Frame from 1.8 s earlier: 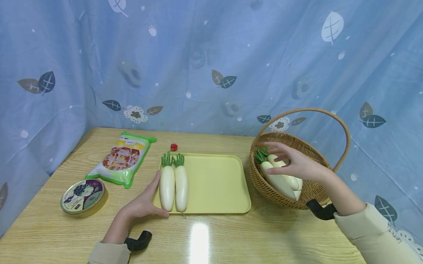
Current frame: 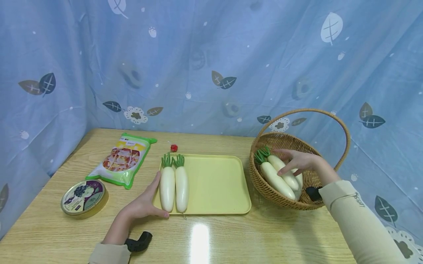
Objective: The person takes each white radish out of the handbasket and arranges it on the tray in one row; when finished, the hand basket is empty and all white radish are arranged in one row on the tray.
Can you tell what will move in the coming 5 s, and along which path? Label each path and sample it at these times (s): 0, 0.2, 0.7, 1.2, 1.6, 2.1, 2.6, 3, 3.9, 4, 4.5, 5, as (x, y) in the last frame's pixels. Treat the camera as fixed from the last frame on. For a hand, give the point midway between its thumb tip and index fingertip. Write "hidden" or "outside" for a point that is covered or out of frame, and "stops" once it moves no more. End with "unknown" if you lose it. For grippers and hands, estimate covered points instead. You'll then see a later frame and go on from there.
white radish with green leaves: (283, 172) (283, 172) (283, 172) (283, 172) (284, 173) (286, 170) (285, 170) (285, 171) (284, 175) (282, 177) (276, 181) (265, 184)
right hand: (278, 162) (278, 163) (279, 165) (279, 165) (281, 165) (283, 163) (283, 162) (284, 162) (283, 168) (282, 169) (275, 172) (264, 175)

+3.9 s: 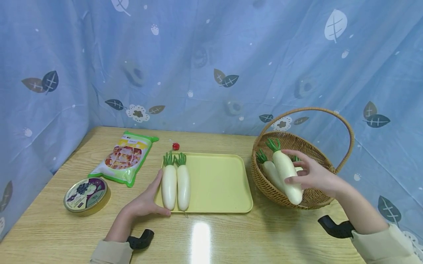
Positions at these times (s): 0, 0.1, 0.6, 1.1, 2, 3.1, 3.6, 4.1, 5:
white radish with green leaves: (286, 175) (285, 176) (278, 180) (268, 183) (247, 181) (227, 182) (218, 182) (208, 184) (201, 186)
right hand: (285, 167) (284, 168) (278, 171) (266, 174) (245, 172) (226, 174) (216, 176) (207, 178) (198, 180)

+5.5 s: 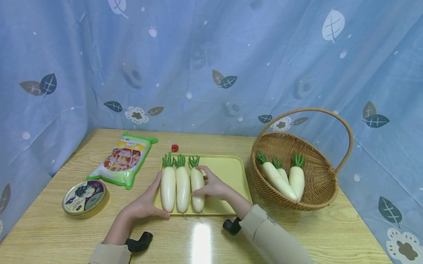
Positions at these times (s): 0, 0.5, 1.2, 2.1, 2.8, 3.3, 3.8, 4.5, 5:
right hand: (194, 181) (192, 181) (190, 182) (192, 182) (195, 181) (198, 181) (206, 180) (231, 171) (246, 165)

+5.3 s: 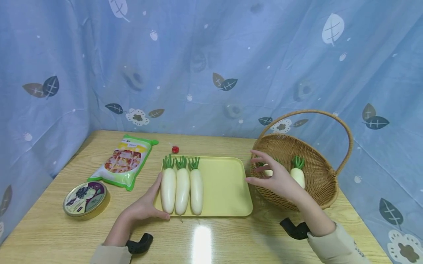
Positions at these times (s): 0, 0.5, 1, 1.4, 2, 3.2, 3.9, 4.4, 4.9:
white radish with green leaves: (278, 182) (278, 182) (278, 182) (278, 182) (278, 182) (285, 175) (286, 182) (284, 184) (281, 188)
right hand: (251, 165) (262, 163) (269, 167) (271, 170) (271, 173) (280, 163) (280, 168) (279, 171) (276, 174)

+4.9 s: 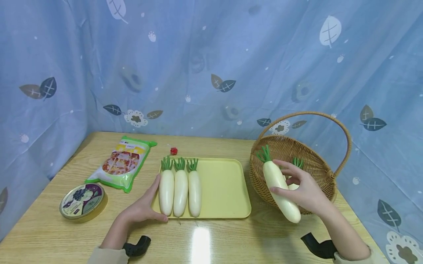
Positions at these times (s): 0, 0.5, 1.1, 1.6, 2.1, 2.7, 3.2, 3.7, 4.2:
white radish with green leaves: (279, 189) (268, 192) (251, 192) (237, 194) (227, 192) (217, 188) (211, 188) stops
right hand: (274, 175) (263, 179) (247, 179) (233, 182) (223, 180) (215, 178) (209, 179) (207, 180) (205, 180)

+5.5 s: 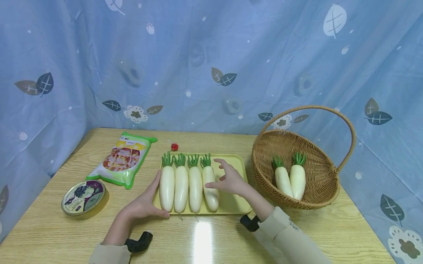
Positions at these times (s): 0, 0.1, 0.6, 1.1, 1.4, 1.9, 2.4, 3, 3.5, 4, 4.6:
right hand: (211, 172) (212, 171) (217, 168) (225, 165) (231, 164) (247, 161) (258, 161) (272, 161) (281, 162) (281, 166) (279, 171)

